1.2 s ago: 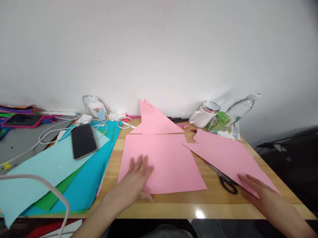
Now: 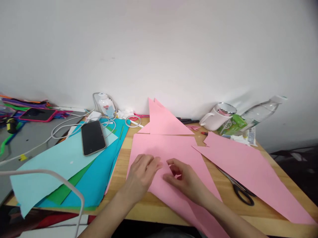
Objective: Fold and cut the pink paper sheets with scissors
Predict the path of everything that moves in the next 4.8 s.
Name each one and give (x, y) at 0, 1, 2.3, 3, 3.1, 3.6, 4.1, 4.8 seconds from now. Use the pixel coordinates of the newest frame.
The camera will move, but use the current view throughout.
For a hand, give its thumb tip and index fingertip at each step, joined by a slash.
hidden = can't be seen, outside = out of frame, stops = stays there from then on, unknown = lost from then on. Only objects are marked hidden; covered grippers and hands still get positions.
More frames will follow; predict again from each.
pink paper sheet: (171, 185) (168, 172) (168, 167) stops
left hand: (158, 166)/(161, 161) (149, 169)/(151, 156) (147, 168)/(146, 156) (146, 168)/(147, 153) (147, 167)/(148, 152) (146, 169)/(147, 155) (146, 168)/(146, 157) (146, 168)/(146, 157)
right hand: (166, 176)/(164, 170) (175, 160)/(174, 163) (179, 159)/(179, 161) (180, 156)/(180, 160) (180, 156)/(180, 161) stops

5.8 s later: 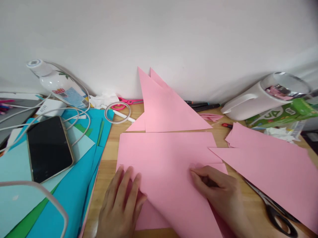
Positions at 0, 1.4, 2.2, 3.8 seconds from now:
pink paper sheet: (177, 195) (177, 195) (178, 193) (193, 205)
left hand: (140, 195)/(139, 177) (143, 193)/(139, 177) (145, 201)/(138, 173) (155, 175)/(146, 175)
right hand: (194, 175)/(196, 183) (194, 175)/(196, 183) (194, 172)/(197, 181) (188, 175)/(188, 167)

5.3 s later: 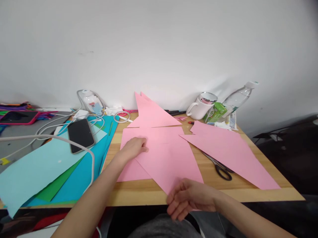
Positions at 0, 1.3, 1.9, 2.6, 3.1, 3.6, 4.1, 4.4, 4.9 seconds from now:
pink paper sheet: (169, 167) (162, 169) (169, 164) (203, 157) (225, 152) (229, 154) stops
left hand: (148, 150)/(145, 148) (142, 174)/(142, 148) (132, 160)/(127, 142) (134, 181)/(139, 158) (132, 180)/(136, 162) (127, 183)/(135, 164) (126, 179)/(132, 168) (127, 180)/(133, 170) (121, 177)/(130, 175)
right hand: (175, 204)/(170, 205) (156, 195)/(156, 152) (162, 185)/(154, 168) unknown

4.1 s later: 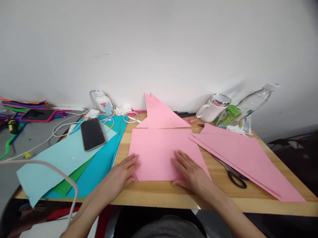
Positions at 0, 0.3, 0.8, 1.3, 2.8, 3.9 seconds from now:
pink paper sheet: (165, 154) (165, 154) (165, 157) (168, 171) (163, 156) (161, 156)
left hand: (135, 178)/(141, 168) (137, 180)/(142, 169) (132, 176)/(140, 175) (132, 187)/(143, 193) (133, 162)/(140, 148) (130, 164)/(138, 150)
right hand: (174, 180)/(172, 160) (175, 176)/(170, 169) (173, 181)/(175, 187) (133, 201)/(141, 196) (171, 150)/(171, 154) (172, 151)/(170, 152)

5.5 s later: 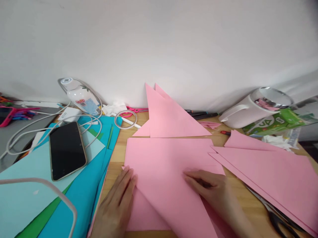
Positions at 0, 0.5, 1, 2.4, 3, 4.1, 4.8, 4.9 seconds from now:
pink paper sheet: (172, 193) (172, 193) (173, 193) (173, 193) (173, 194) (174, 194) (182, 204) (183, 205)
left hand: (125, 196)/(137, 178) (125, 196)/(137, 178) (124, 196)/(137, 178) (123, 197)/(137, 179) (123, 197)/(137, 178) (121, 198)/(137, 178) (127, 197)/(146, 175) (129, 195)/(146, 176)

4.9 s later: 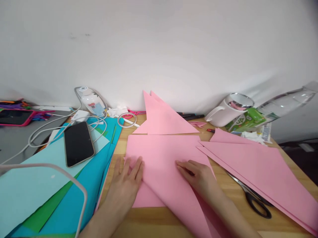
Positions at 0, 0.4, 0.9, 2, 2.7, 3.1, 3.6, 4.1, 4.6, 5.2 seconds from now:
pink paper sheet: (174, 186) (179, 190) (177, 192) (174, 190) (174, 191) (174, 192) (178, 192) (180, 192) (182, 193) (184, 195)
left hand: (130, 178)/(143, 165) (141, 169)/(144, 171) (147, 175)/(145, 164) (132, 164)/(125, 145) (123, 155)/(125, 141) (129, 161)/(136, 151) (161, 186)/(161, 173) (166, 199)/(171, 176) (170, 208)/(171, 179) outside/(188, 223)
right hand: (181, 166)/(176, 167) (178, 167)/(181, 175) (162, 184)/(172, 179) (156, 192)/(171, 181) (156, 191)/(172, 180) (156, 190)/(170, 179) (175, 172)/(177, 176) (176, 172)/(178, 173) (183, 174)/(177, 169) (183, 173)/(176, 171)

